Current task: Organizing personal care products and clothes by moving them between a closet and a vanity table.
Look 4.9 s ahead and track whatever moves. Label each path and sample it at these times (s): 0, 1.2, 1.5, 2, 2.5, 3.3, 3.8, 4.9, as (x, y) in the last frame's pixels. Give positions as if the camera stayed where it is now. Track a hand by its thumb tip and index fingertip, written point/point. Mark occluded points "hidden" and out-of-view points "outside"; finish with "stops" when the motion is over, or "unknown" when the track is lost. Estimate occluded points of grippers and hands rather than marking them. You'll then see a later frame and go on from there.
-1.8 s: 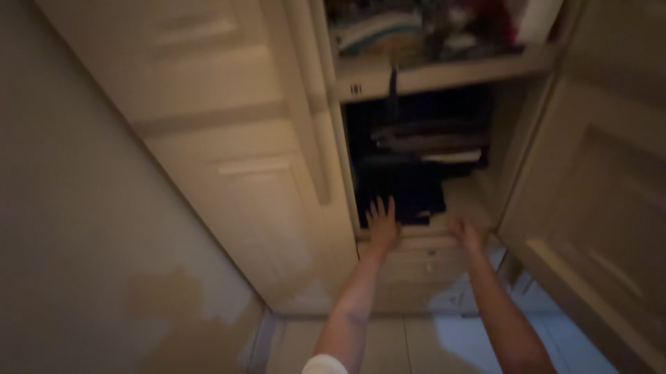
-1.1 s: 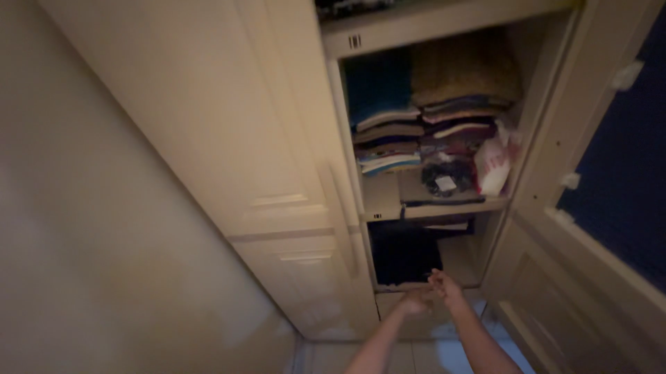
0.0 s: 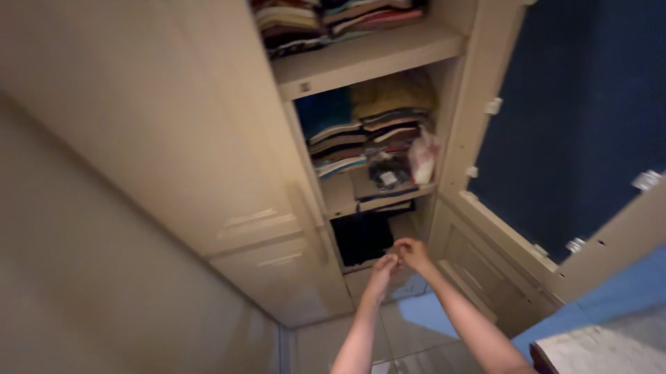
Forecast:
left hand: (397, 256)/(398, 256) outside outside outside outside outside outside outside
right hand: (401, 247)/(394, 244) outside outside outside outside outside outside outside

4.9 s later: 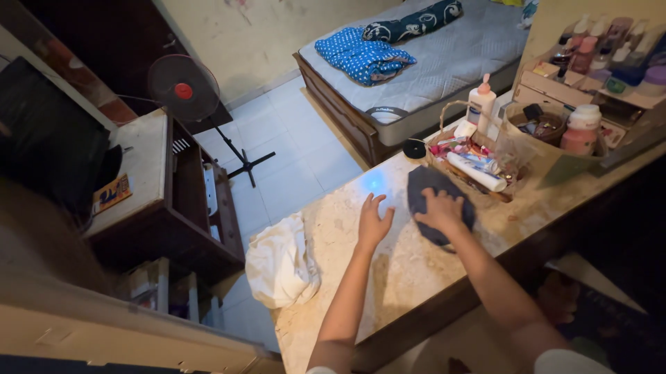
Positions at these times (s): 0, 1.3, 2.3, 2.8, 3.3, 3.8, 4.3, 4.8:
dark navy zip pouch: (439, 206) (396, 207) hidden hidden hidden hidden hidden hidden
small round black item: (414, 149) (412, 175) outside outside outside outside outside hidden
left hand: (393, 208)/(386, 195) (418, 201)/(410, 188) outside outside outside outside outside outside
right hand: (416, 215)/(425, 194) (406, 176)/(404, 163) outside outside outside outside outside outside

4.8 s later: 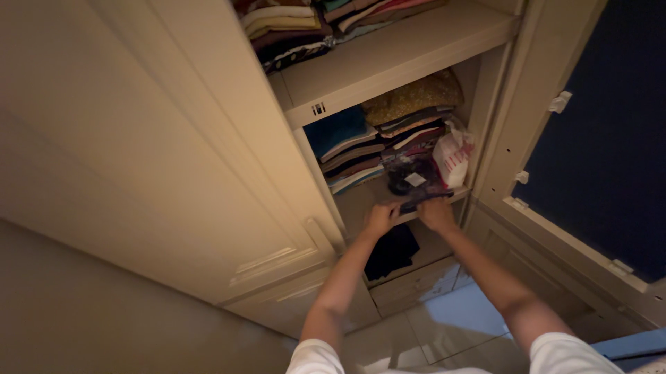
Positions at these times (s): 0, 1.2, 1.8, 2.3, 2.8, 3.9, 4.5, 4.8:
clear zip bag of dark items: (414, 180) (417, 178) (419, 177) (421, 180) (429, 178) hidden hidden hidden
left hand: (399, 207)/(403, 202) (396, 202)/(389, 191) (405, 203)/(394, 194) (399, 203)/(393, 195) (441, 207)/(438, 189) outside unknown
right hand: (415, 205)/(424, 211) (396, 215)/(403, 216) (421, 208)/(426, 206) (468, 187)/(468, 183) (469, 209)/(481, 187) outside unknown

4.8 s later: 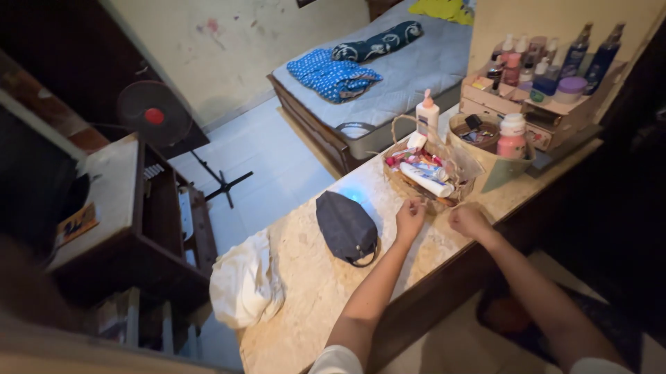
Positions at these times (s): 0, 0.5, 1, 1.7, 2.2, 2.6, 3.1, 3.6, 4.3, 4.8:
wicker basket of toiletries: (427, 175) (421, 167) (428, 168) (426, 171) (441, 192) (441, 193) (446, 191) (450, 191) (463, 180) (454, 192)
lotion bottle with pink pump: (427, 116) (427, 116) (427, 116) (427, 116) (427, 116) (427, 116) (427, 116) (427, 116) (431, 122) (471, 116)
pale green bin with pink bottle and bowl: (489, 151) (489, 151) (489, 151) (483, 151) (501, 163) (517, 154) stops
left hand: (424, 205)/(420, 202) (433, 177)/(411, 171) (421, 162)/(393, 163) (414, 187)/(394, 170) (433, 213)/(408, 194) (454, 176)/(458, 166) (456, 163)/(458, 162) (440, 156)/(438, 151) (427, 164)/(433, 157) (440, 178)/(435, 161)
right hand: (450, 223)/(450, 224) (432, 175)/(421, 165) (478, 131)/(475, 120) (521, 151)/(517, 144) (552, 162)/(562, 148) (478, 173)/(479, 168) (469, 170)/(472, 171) (485, 169)/(484, 170) (423, 120)/(429, 103) (468, 111)/(485, 100)

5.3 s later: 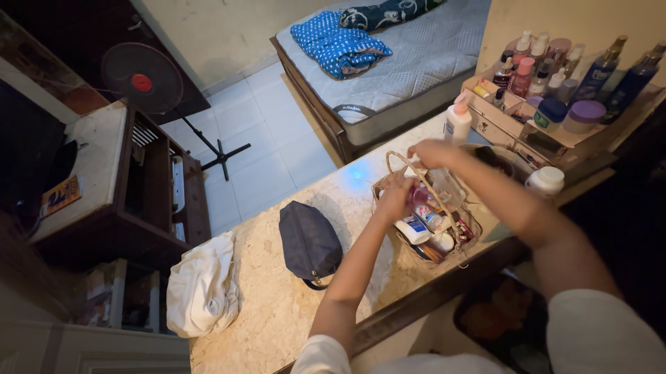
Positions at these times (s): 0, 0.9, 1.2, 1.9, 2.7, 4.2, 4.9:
dark navy zip pouch: (310, 242) (310, 242) (310, 242) (310, 242) (308, 244) (380, 236) (380, 236)
wicker basket of toiletries: (429, 220) (421, 221) (419, 216) (418, 215) (424, 206) stops
pale green bin with pink bottle and bowl: (510, 189) (510, 189) (510, 189) (510, 189) (510, 189) (505, 194) (498, 175)
left hand: (413, 206)/(418, 185) (396, 210)/(381, 189) (404, 215)/(386, 194) (387, 210)/(381, 197) (305, 261)/(300, 272) (522, 241)/(511, 231) (513, 205)/(492, 201)
right hand: (413, 168)/(414, 161) (421, 196)/(428, 195) (405, 199)/(414, 202) (444, 179)/(439, 169) (413, 168)/(412, 158) (530, 212)/(539, 199) (538, 186)/(545, 171)

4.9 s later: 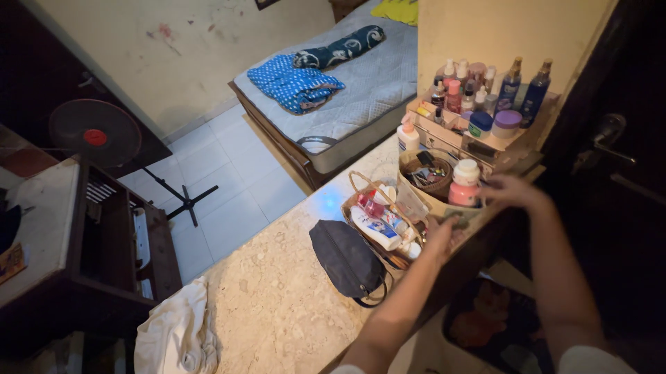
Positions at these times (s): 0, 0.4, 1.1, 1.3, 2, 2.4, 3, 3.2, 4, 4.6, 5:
lotion bottle with pink pump: (408, 139) (402, 138) stops
pale green bin with pink bottle and bowl: (442, 187) (435, 188) (428, 191) (429, 189) (434, 188) stops
Vaseline jar with blue lid: (479, 125) (479, 125) (479, 125) (479, 125) (464, 129) (448, 158) (438, 166) (438, 153) (431, 155) stops
jar with purple lid: (507, 124) (507, 124) (507, 124) (507, 124) hidden hidden (484, 130) (463, 132) (447, 150) stops
dark blue spray bottle with gold cap: (535, 96) (535, 96) (535, 96) (535, 96) (535, 96) (535, 96) (535, 96) (535, 96) (508, 101) (517, 93) (517, 93)
left hand: (460, 212)/(443, 211) (451, 213)/(427, 213) (449, 215)/(426, 211) (451, 218)/(422, 211) (458, 180)/(440, 168) (459, 159)/(439, 151) (443, 159)/(440, 163) (434, 142)/(446, 147) (424, 147)/(431, 151) stops
right hand: (476, 192)/(480, 178) (399, 154)/(403, 118) (388, 141)/(397, 135) (383, 142)/(399, 139) (458, 135)/(458, 118) (459, 135)/(447, 126) (470, 136)/(482, 126) (452, 144)/(456, 130) (498, 105)/(513, 99) (471, 122)/(463, 118) (482, 121)/(481, 123)

